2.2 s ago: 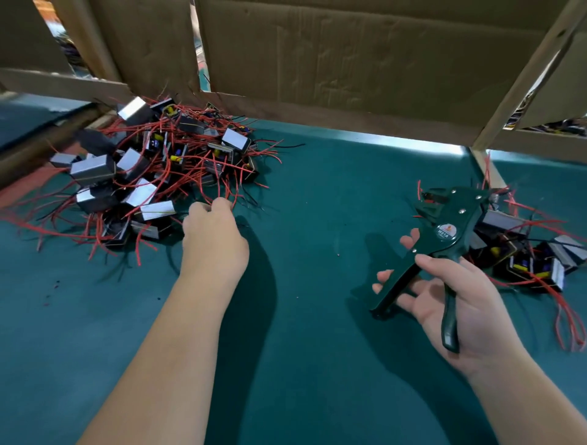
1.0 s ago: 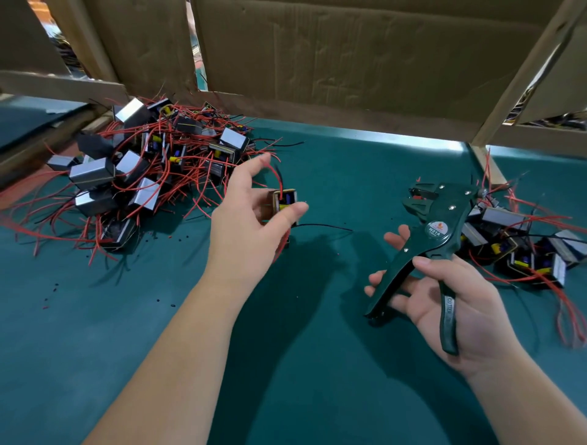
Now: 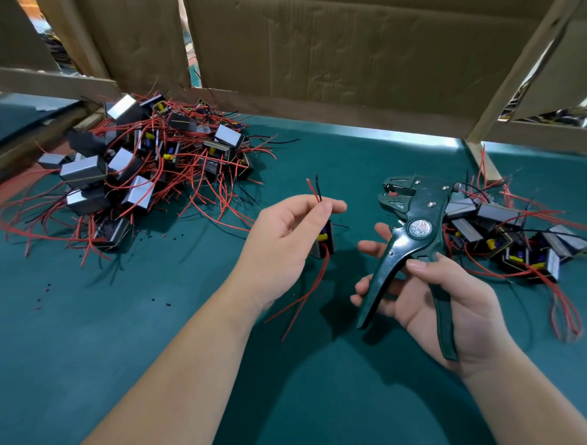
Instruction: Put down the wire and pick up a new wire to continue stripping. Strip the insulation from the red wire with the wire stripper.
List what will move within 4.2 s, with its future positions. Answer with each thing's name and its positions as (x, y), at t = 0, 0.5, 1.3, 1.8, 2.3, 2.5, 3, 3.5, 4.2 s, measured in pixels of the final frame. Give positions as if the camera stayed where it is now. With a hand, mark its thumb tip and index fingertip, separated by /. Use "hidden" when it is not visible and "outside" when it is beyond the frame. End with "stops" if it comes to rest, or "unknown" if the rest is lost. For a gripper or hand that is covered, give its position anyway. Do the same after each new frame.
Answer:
green wire stripper: (417, 237) (411, 240) (402, 259) (399, 261) (404, 255) (396, 249) (382, 260) (387, 260) (420, 243)
small module with red and black wires: (323, 239) (303, 273) hidden hidden hidden hidden hidden hidden hidden
left hand: (327, 204)/(349, 206) (332, 198)/(327, 210) (334, 210)/(341, 211) (329, 213)/(337, 212) (311, 196)/(330, 183) (301, 198)/(308, 189) (319, 209)/(327, 209) (325, 209)/(333, 211) (308, 221)/(325, 179)
right hand: (405, 269)/(369, 233) (395, 288)/(358, 234) (387, 293)/(342, 265) (385, 291)/(343, 272) (403, 259)/(363, 282) (412, 243)/(357, 270) (384, 281)/(334, 278) (383, 273)/(341, 281) (416, 247)/(375, 255)

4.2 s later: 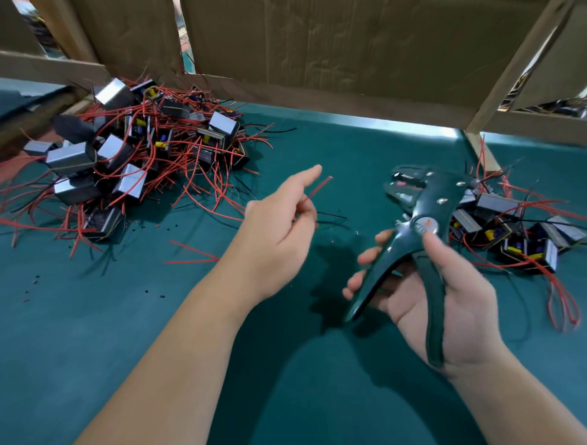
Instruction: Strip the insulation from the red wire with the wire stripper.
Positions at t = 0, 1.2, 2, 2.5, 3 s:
green wire stripper: (421, 233) (464, 215) (421, 227) (410, 231) (421, 229)
small module with red and black wires: hidden (275, 223) (301, 235) (307, 217) (338, 213)
left hand: (306, 211)/(323, 168) (272, 225)/(282, 195) (287, 181)/(326, 200) (284, 174)/(291, 160) (323, 254)/(348, 177)
right hand: (417, 237)/(374, 245) (445, 225)/(427, 227) (415, 240)/(377, 224) (422, 247)/(356, 221) (435, 228)/(355, 218)

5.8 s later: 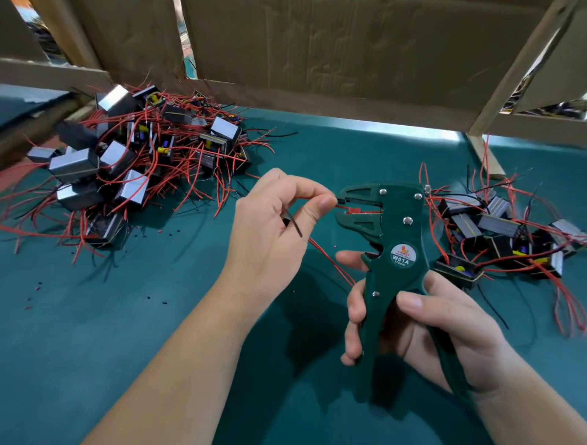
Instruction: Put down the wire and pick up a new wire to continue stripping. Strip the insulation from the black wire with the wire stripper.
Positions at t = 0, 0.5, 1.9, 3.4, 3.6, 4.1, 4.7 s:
green wire stripper: hidden (406, 259) (384, 250) (399, 257) stops

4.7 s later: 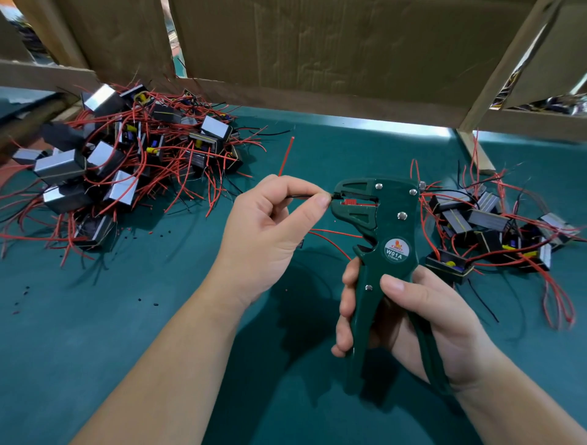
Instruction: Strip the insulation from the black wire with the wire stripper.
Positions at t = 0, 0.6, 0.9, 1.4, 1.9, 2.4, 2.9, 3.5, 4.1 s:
green wire stripper: (392, 255) (399, 257) (416, 234) (399, 236) (437, 217) (475, 220) (429, 226) (438, 227) (412, 232)
small module with red and black wires: (300, 244) (288, 241) (283, 240) (322, 215) (394, 208) (447, 202) (481, 194) stops
small module with red and black wires: (202, 141) (202, 141) (202, 141) (202, 141) (202, 141) (202, 141) (205, 141) (326, 227) hidden
left hand: (326, 197)/(329, 198) (297, 179)/(296, 156) (268, 166)/(312, 182) (353, 260)/(326, 279) (320, 211)/(331, 224) (220, 211)/(191, 182) (221, 197)/(208, 167) (275, 173)/(324, 183) (322, 222)/(349, 200)
right hand: (377, 285)/(337, 280) (392, 273)/(361, 291) (424, 231)/(366, 246) (419, 230)/(332, 231) (394, 248)/(386, 218) (427, 236)/(440, 212) (417, 258)/(377, 220) (419, 241)/(395, 227) (402, 254)/(368, 232)

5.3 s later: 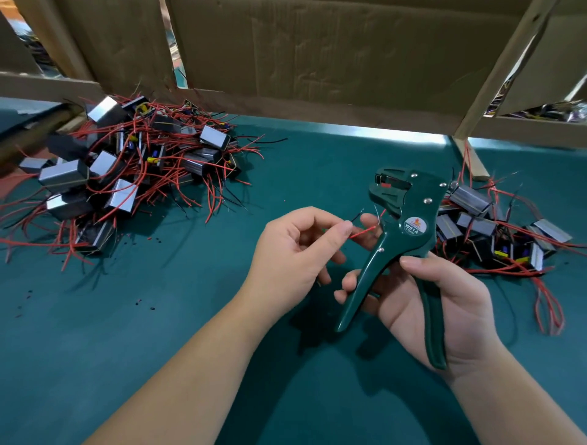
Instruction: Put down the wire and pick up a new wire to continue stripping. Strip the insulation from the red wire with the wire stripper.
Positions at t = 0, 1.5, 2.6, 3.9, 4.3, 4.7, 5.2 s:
green wire stripper: (410, 233) (372, 268) (371, 273) (379, 270) (378, 270) (381, 261) (367, 260)
left hand: (348, 226)/(350, 234) (308, 224)/(306, 231) (309, 222)/(306, 231) (311, 229)/(309, 235) (310, 225)/(308, 233) (317, 237)/(306, 250) (309, 216)/(308, 225)
right hand: (397, 268)/(352, 219) (366, 301)/(329, 296) (363, 318)/(331, 294) (371, 295)/(340, 302) (370, 290)/(342, 302) (378, 264)/(352, 299) (374, 297)/(330, 285)

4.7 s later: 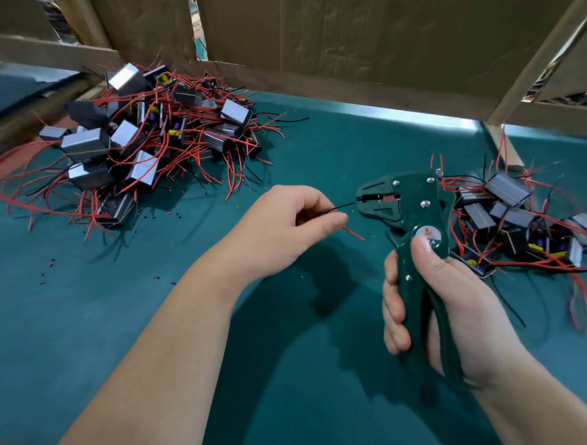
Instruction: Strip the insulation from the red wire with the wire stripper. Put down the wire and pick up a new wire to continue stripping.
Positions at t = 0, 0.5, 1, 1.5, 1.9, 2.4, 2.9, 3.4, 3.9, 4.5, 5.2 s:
green wire stripper: (423, 244) (406, 243) (419, 251) (422, 253) (425, 253) (430, 241) (431, 227) (481, 206) (461, 216) (447, 219) (438, 220)
small module with red and black wires: hidden (308, 239) (315, 238) (314, 238) (315, 240) (340, 230) (361, 222) (397, 199) (432, 176) (517, 185) (517, 185)
small module with red and black wires: (217, 140) (217, 140) (217, 140) (217, 140) (217, 140) (217, 140) (217, 140) (217, 140) (217, 140) (217, 140) (234, 146)
left hand: (346, 219)/(334, 231) (339, 196)/(339, 205) (351, 197)/(355, 203) (352, 195)/(356, 198) (352, 201)/(355, 209) (331, 199)/(354, 204) (373, 256)/(389, 247) (279, 200)/(295, 168) (239, 192)/(249, 197) (233, 191)/(235, 194) (305, 170)/(307, 180)
right hand: (424, 247)/(385, 283) (416, 281)/(360, 268) (404, 288)/(362, 276) (406, 287)/(370, 282) (414, 292)/(374, 284) (421, 238)/(392, 278) (486, 198)/(367, 224) (484, 204)/(440, 213) (456, 223)/(425, 204) (449, 228)/(403, 204) (435, 232)/(391, 207)

